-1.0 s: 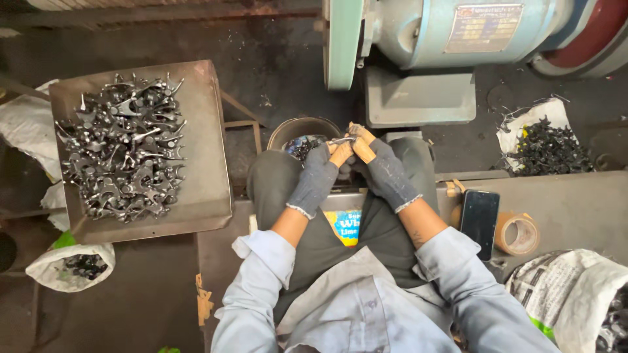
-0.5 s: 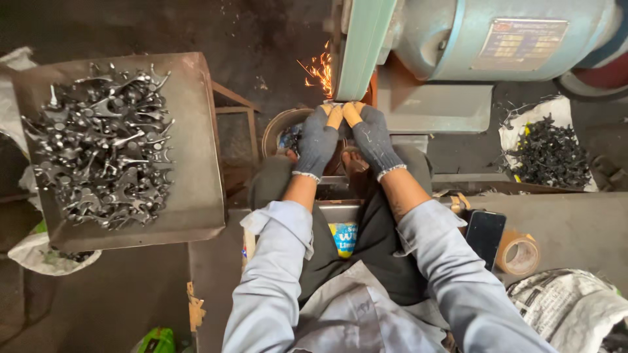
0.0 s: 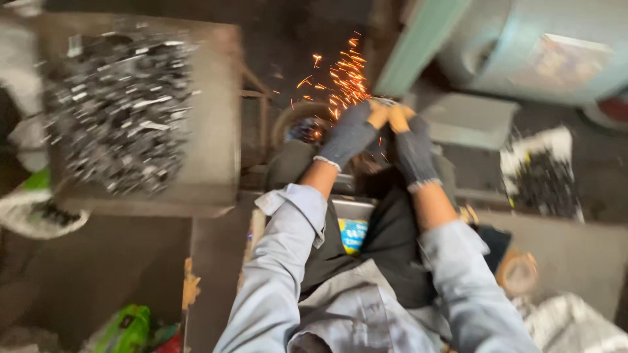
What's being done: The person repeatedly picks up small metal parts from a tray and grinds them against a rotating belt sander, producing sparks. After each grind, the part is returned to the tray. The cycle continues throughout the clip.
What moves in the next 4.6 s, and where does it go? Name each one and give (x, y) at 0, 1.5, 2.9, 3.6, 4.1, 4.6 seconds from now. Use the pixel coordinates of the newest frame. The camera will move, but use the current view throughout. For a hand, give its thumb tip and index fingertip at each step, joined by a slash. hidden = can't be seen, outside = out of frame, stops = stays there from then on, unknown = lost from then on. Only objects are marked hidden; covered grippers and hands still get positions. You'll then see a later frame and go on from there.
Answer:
small forked metal part: (387, 102) (369, 97) hidden hidden hidden hidden
small forked metal part: hidden hidden (296, 107) (375, 136) (369, 139) (379, 117)
left hand: (384, 109)/(380, 108) (366, 102)/(369, 101) (279, 117)/(275, 108) (376, 151)/(364, 133) (377, 147)/(377, 138) (377, 126)/(385, 124)
right hand: (392, 111)/(387, 109) (374, 100)/(365, 108) (332, 165)/(343, 136) (384, 145)/(376, 141) (350, 159)/(348, 156) (391, 123)/(381, 122)

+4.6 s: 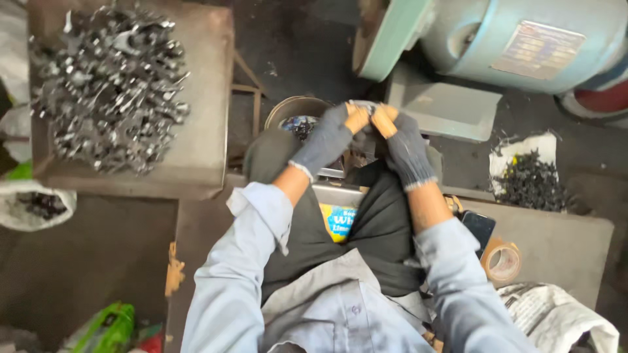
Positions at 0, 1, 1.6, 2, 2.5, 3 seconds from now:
small forked metal part: hidden hidden (216, 89) (346, 134) (363, 91) (368, 89)
left hand: (364, 114)/(372, 114) (308, 92)/(304, 89) (212, 97)/(211, 94) (343, 139)/(333, 116) (359, 103)/(362, 105) (364, 96)/(361, 96)
right hand: (377, 111)/(368, 112) (367, 116)/(372, 105) (321, 181)/(326, 158) (362, 141)/(349, 133) (374, 98)/(361, 99) (374, 89)/(365, 97)

